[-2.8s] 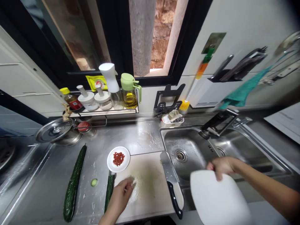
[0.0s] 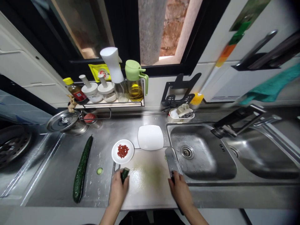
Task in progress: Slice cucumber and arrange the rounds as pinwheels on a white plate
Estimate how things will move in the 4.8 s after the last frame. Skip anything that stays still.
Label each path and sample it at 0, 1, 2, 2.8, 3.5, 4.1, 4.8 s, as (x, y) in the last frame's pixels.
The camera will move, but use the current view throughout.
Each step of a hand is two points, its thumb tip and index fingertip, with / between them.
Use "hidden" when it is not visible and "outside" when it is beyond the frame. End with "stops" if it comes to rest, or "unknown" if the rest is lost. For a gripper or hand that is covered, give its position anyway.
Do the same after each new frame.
black-handled kitchen knife: (172, 167) (160, 174) (159, 178) (159, 177) (158, 174) (155, 170) (156, 170)
cucumber with a cut end: (122, 181) (141, 187) (139, 184) (139, 182) (140, 182) stops
left hand: (127, 176)/(124, 170) (149, 180)/(150, 173) (145, 180)/(148, 177) (145, 178)/(149, 175) (146, 177)/(149, 175) (146, 177)/(149, 174) (147, 177)/(150, 172)
right hand: (172, 178)/(173, 173) (170, 192)/(162, 184) (178, 205)/(163, 191) (179, 203)/(164, 193) (176, 197)/(163, 191) (169, 190)/(160, 187) (171, 192)/(160, 184)

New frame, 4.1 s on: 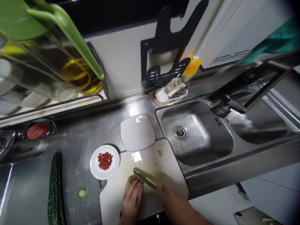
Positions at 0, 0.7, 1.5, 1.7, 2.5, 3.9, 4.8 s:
black-handled kitchen knife: (148, 181) (149, 179) (154, 189) (154, 189) (149, 184) (154, 190) (153, 189)
right hand: (169, 198)/(157, 194) (171, 198)/(157, 188) (181, 213)/(164, 202) (181, 211)/(164, 201) (172, 202)/(160, 199) (180, 213)/(164, 202) (177, 208)/(163, 201)

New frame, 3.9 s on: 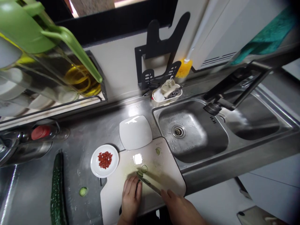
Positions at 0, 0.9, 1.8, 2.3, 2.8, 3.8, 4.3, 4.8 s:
black-handled kitchen knife: (152, 186) (151, 184) (146, 178) (146, 178) (151, 187) (149, 187) (147, 184) (144, 178)
right hand: (176, 205)/(161, 196) (173, 201)/(160, 196) (164, 192)/(154, 188) (165, 192)/(155, 188) (173, 203)/(160, 196) (172, 202)/(160, 199) (169, 198)/(158, 196) (162, 193)/(154, 191)

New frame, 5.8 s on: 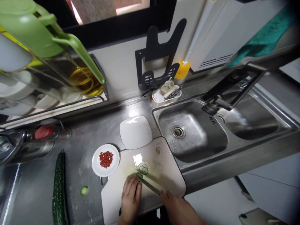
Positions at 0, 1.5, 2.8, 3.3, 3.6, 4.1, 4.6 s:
black-handled kitchen knife: (150, 186) (147, 182) (151, 187) (149, 186) (148, 184) (147, 182) (144, 179)
right hand: (174, 203)/(162, 200) (167, 196)/(157, 195) (172, 202)/(161, 200) (170, 199)/(160, 199) (168, 198)/(159, 198) (166, 196)/(157, 196) (161, 193)/(154, 191)

